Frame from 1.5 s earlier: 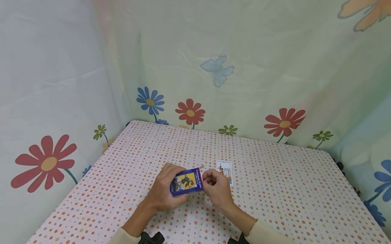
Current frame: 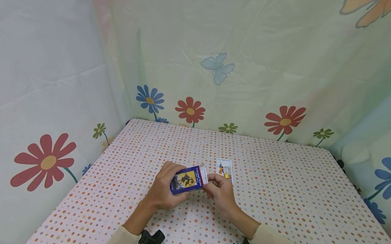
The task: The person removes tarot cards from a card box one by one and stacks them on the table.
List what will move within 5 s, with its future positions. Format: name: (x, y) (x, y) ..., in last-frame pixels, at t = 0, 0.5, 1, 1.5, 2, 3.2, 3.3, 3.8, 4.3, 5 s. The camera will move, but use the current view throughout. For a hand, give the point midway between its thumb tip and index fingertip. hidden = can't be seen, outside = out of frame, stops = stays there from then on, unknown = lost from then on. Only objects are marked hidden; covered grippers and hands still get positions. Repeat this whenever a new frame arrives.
tarot card with black cloaked figure: (204, 175) (205, 176) (206, 176) (208, 175) (209, 174) (213, 174) (214, 175) (220, 175) (223, 174) (225, 170)
right hand: (214, 183) (217, 180) (220, 179) (223, 177) (226, 175) (234, 169) (234, 168) (238, 165) (239, 162) (239, 158)

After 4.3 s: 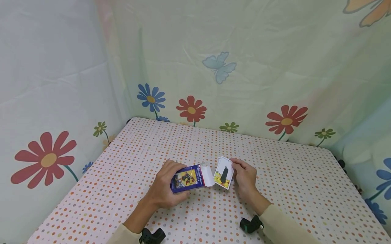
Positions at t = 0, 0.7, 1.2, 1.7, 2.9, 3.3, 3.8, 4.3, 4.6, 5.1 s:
right hand: (240, 161) (240, 158) (240, 156) (240, 158) (239, 159) (239, 159) (241, 157) (242, 159) (239, 162) (227, 170)

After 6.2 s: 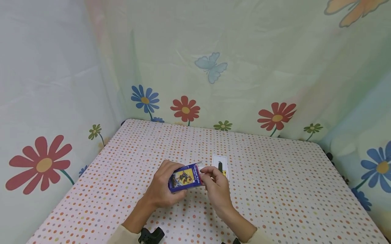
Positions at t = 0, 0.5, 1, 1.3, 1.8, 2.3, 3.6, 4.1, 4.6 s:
dark tarot card with yellow pentacles: hidden hidden hidden (201, 171) (203, 173) (207, 172) (211, 160) (218, 156) (220, 160)
right hand: (210, 173) (209, 176) (210, 177) (211, 178) (217, 179) (222, 178) (230, 151) (235, 148) (236, 151)

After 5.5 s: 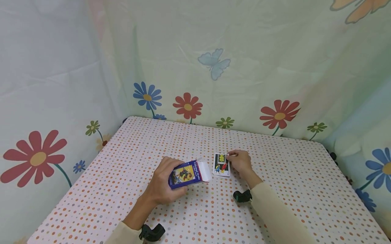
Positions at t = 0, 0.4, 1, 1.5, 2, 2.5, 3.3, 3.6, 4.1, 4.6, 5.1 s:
right hand: (236, 155) (236, 155) (235, 155) (237, 154) (233, 154) (227, 154) (218, 159) (216, 162) (209, 169) (209, 174) (210, 175)

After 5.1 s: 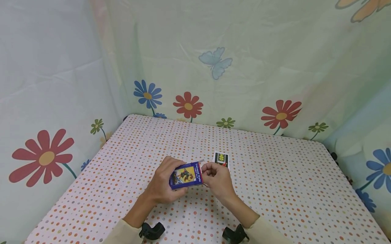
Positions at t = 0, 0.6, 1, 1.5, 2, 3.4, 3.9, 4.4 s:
white tarot card with two figures and red wings: hidden (203, 169) (203, 170) (205, 169) (208, 168) (216, 162) (221, 164) (222, 164)
right hand: (210, 174) (210, 171) (211, 171) (218, 171) (226, 167) (237, 160) (239, 157) (238, 156)

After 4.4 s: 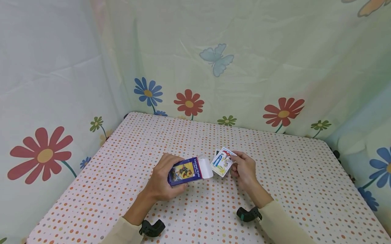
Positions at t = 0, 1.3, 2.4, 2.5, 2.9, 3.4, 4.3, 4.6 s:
right hand: (240, 154) (237, 149) (237, 152) (237, 152) (239, 151) (240, 151) (228, 161) (224, 164)

